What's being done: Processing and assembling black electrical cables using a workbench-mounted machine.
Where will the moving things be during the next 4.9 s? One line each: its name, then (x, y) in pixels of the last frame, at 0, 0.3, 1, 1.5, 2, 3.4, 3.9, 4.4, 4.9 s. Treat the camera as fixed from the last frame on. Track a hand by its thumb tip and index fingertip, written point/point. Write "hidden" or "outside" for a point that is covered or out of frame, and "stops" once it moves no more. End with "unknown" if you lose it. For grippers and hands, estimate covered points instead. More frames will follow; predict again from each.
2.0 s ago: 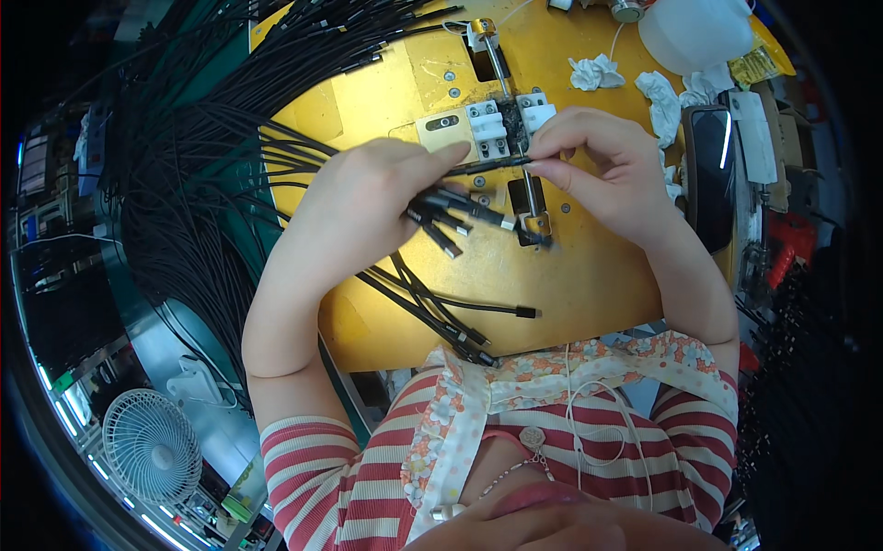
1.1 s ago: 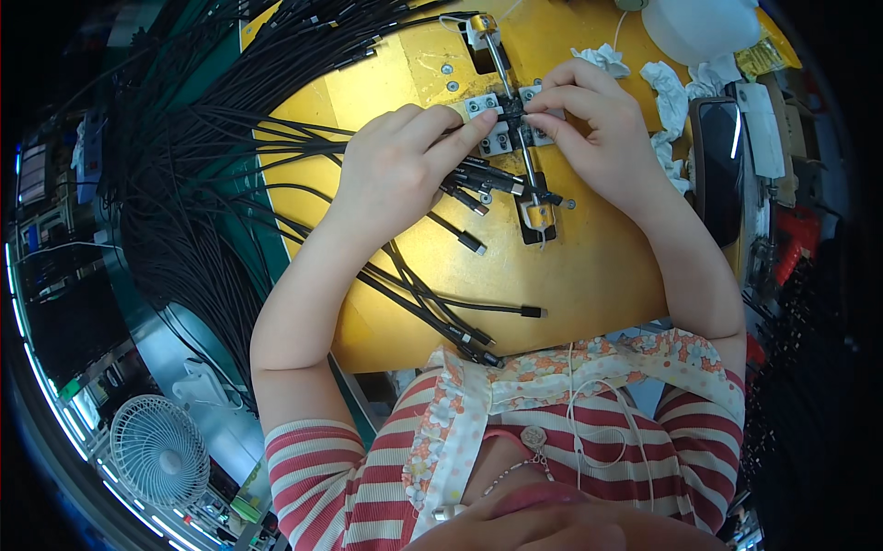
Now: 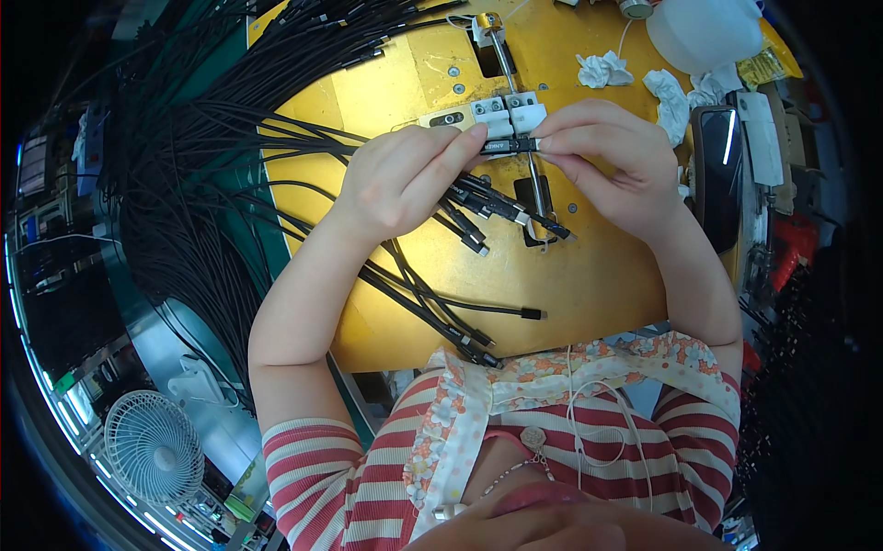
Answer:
bunch of black cables: (465, 194) (466, 213) (458, 235) (466, 216) (463, 229) (462, 181) (455, 167) (456, 207) (457, 180)
left hand: (461, 160)/(484, 126) (462, 174)/(481, 150) (483, 205)/(489, 181) (491, 179)/(496, 150) (498, 195)/(496, 167) (449, 161)/(496, 124) (437, 159)/(483, 122) (478, 193)/(494, 167) (448, 158)/(503, 123)
right hand: (550, 158)/(549, 146) (543, 170)/(537, 161) (530, 201)/(532, 195) (528, 229)/(523, 219) (539, 192)/(531, 179) (566, 202)/(565, 187) (551, 147)/(542, 134) (550, 181)/(550, 175) (546, 120)/(544, 113)

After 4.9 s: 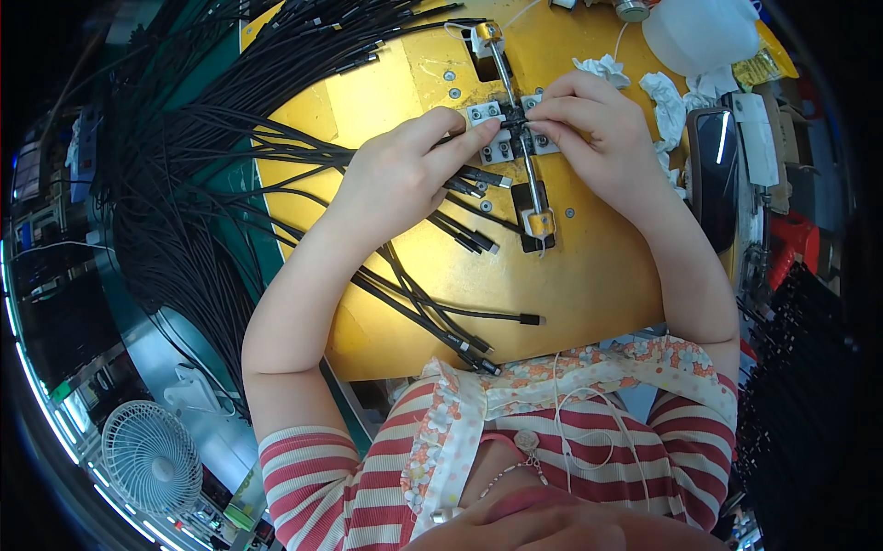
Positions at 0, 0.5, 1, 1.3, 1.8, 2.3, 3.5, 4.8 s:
bunch of black cables: (453, 186) (458, 187) (449, 187) (424, 183) (437, 188) (437, 188) (422, 224) (413, 247)
left hand: (444, 164)/(499, 128) (448, 168)/(494, 131) (439, 170)/(491, 132) (427, 165)/(484, 117) (422, 169)/(493, 127) (426, 170)/(495, 128) (413, 215)/(449, 187) (463, 170)/(503, 130)
right hand: (542, 125)/(540, 117) (523, 178)/(518, 167) (546, 151)/(539, 142) (544, 147)/(541, 134) (538, 128)/(536, 120) (550, 140)/(551, 134) (496, 269)/(485, 254) (546, 140)/(546, 127)

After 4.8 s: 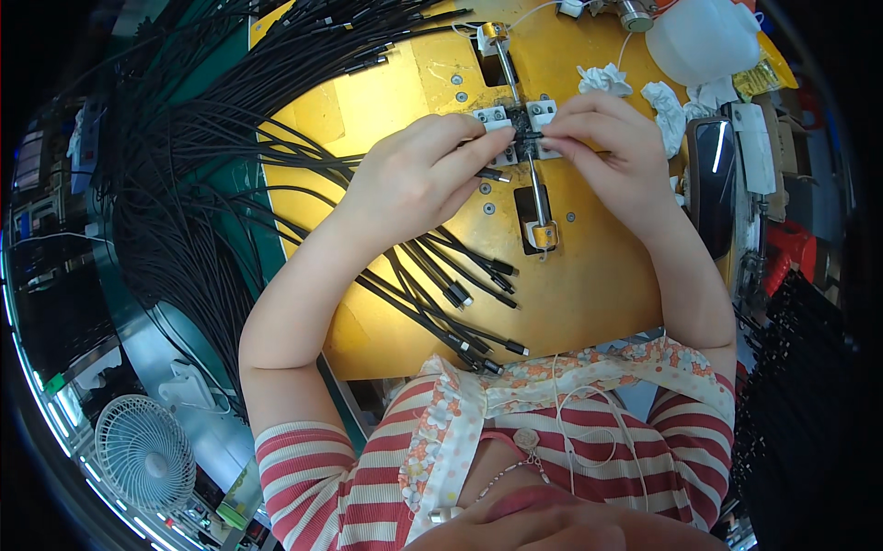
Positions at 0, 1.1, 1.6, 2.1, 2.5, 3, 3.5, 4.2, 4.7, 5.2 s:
bunch of black cables: (418, 245) (419, 242) (422, 247) (416, 244) (414, 245) (407, 237) (395, 276) (270, 425) hidden hidden
crumpled white tissue: (603, 81) (603, 81) (603, 81) (603, 81) (603, 81) (603, 81) (603, 81) (603, 81) (586, 80) (521, 90)
left hand: (469, 171)/(511, 133) (468, 167)/(494, 136) (453, 182)/(479, 142) (453, 162)/(491, 135) (445, 164)/(491, 135) (453, 157)/(492, 130) (409, 358)/(426, 249) (230, 410)/(237, 397) (291, 119)/(296, 102) (318, 97)/(307, 87)
right hand: (551, 145)/(553, 132) (553, 164)/(550, 150) (551, 156)/(550, 147) (546, 133)/(546, 128) (550, 145)/(553, 140) (546, 149)/(544, 138) (545, 136)/(552, 134) (538, 113)/(543, 109) (598, 91)/(596, 73) (533, 93)/(530, 79)

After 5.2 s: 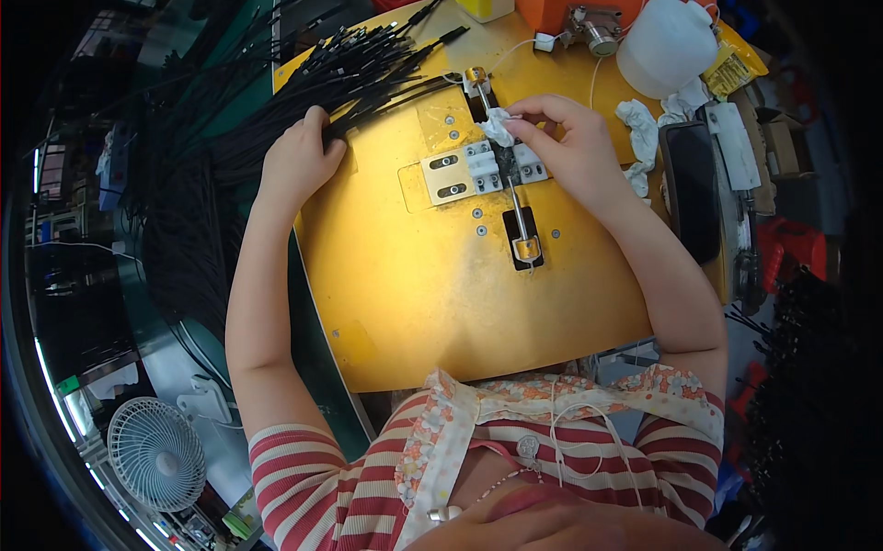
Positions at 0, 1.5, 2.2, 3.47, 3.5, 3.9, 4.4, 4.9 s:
bunch of black cables: (338, 121) (379, 129) (429, 173) (438, 186) (431, 191) (433, 191) (429, 188) (425, 178)
crumpled white tissue: (498, 127) hidden (560, 88) stops
left hand: (333, 141)/(322, 131) (395, 121)/(379, 115) (422, 173)/(430, 150) (426, 185)/(444, 129) (427, 185)/(446, 130) (424, 188)/(442, 138) (431, 188)/(443, 137) (423, 177)/(440, 129)
right hand: (509, 128)/(508, 116) (499, 206)/(488, 126) (569, 217)/(568, 168) (541, 200)/(538, 182) (531, 203)/(528, 185) (514, 199)/(515, 191) (466, 206)/(473, 195) (449, 194)/(464, 179)

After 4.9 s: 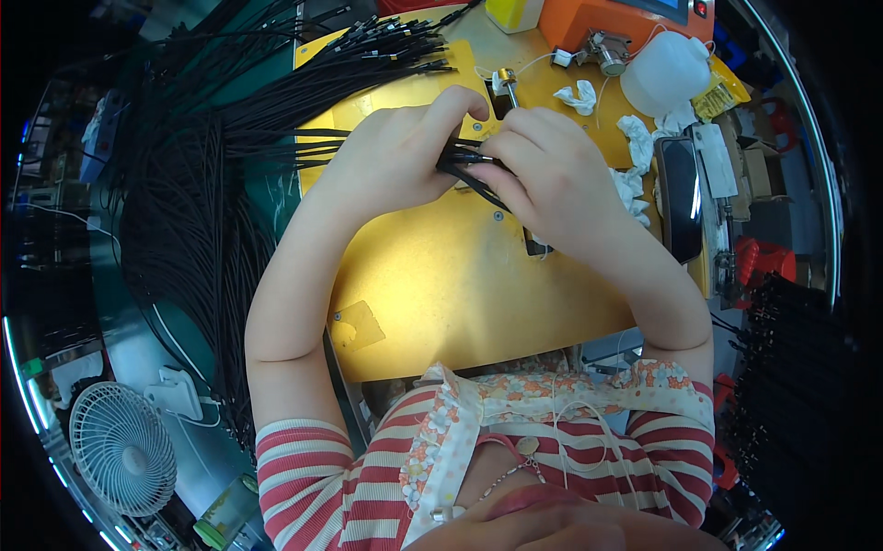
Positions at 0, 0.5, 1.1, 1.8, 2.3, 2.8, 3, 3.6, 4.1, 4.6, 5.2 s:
bunch of black cables: (459, 157) (489, 188) (478, 181) (478, 194) (474, 193) (469, 194) (467, 196) (484, 210) (480, 205) stops
left hand: (449, 160)/(478, 115) (471, 184)/(495, 161) (459, 173)/(498, 142) (445, 186)/(496, 162) (444, 182)/(493, 161) (439, 190)/(482, 157) (445, 182)/(483, 152) (471, 190)/(504, 159) (476, 192)/(500, 160) (463, 187)/(493, 158) (457, 190)/(495, 160)
right hand: (484, 172)/(501, 159) (610, 234)/(564, 155) (544, 170)/(544, 159) (538, 165)/(539, 159) (541, 170)/(533, 155) (540, 170)/(532, 155) (531, 177)/(524, 150) (525, 218)/(527, 193) (539, 169)/(537, 160) (534, 160)/(535, 154) (546, 172)/(532, 157)

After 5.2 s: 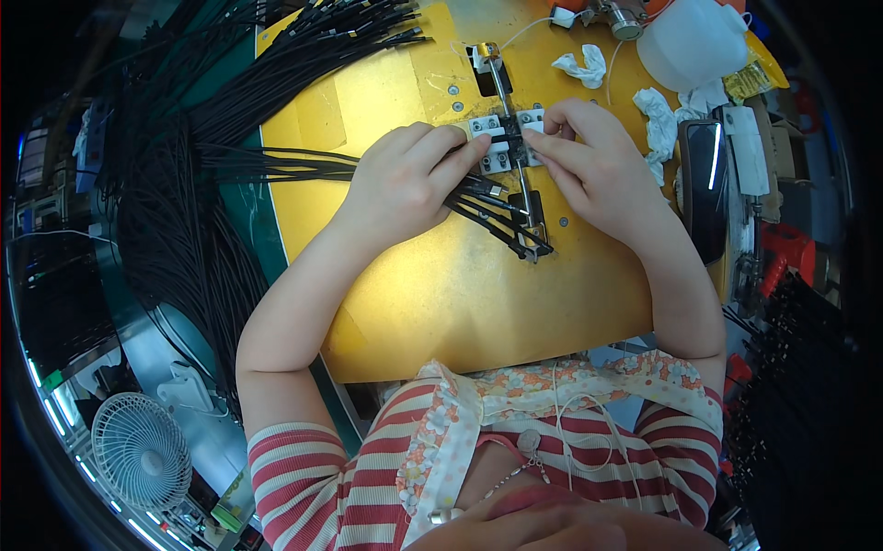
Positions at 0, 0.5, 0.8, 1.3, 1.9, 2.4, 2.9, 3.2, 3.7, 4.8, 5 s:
bunch of black cables: (465, 194) (449, 185) (468, 213) (464, 195) (462, 199) (461, 195) (455, 201) (462, 199) (461, 196) (465, 189) (466, 190)
left hand: (444, 176)/(486, 141) (437, 167)/(478, 130) (449, 198)/(495, 164) (441, 177)/(489, 140) (451, 177)/(491, 143) (453, 175)/(484, 142) (438, 184)/(501, 143) (442, 180)/(497, 141) (447, 179)/(494, 142) (432, 172)/(492, 140) (441, 172)/(495, 141)
right hand: (549, 155)/(532, 137) (544, 159)/(536, 137) (517, 212)/(511, 198) (536, 140)/(534, 131) (532, 166)/(529, 158) (545, 173)/(536, 162) (541, 144)/(540, 135) (537, 141)/(538, 132) (542, 170)/(543, 158) (536, 139)/(534, 132) (539, 144)/(535, 135)

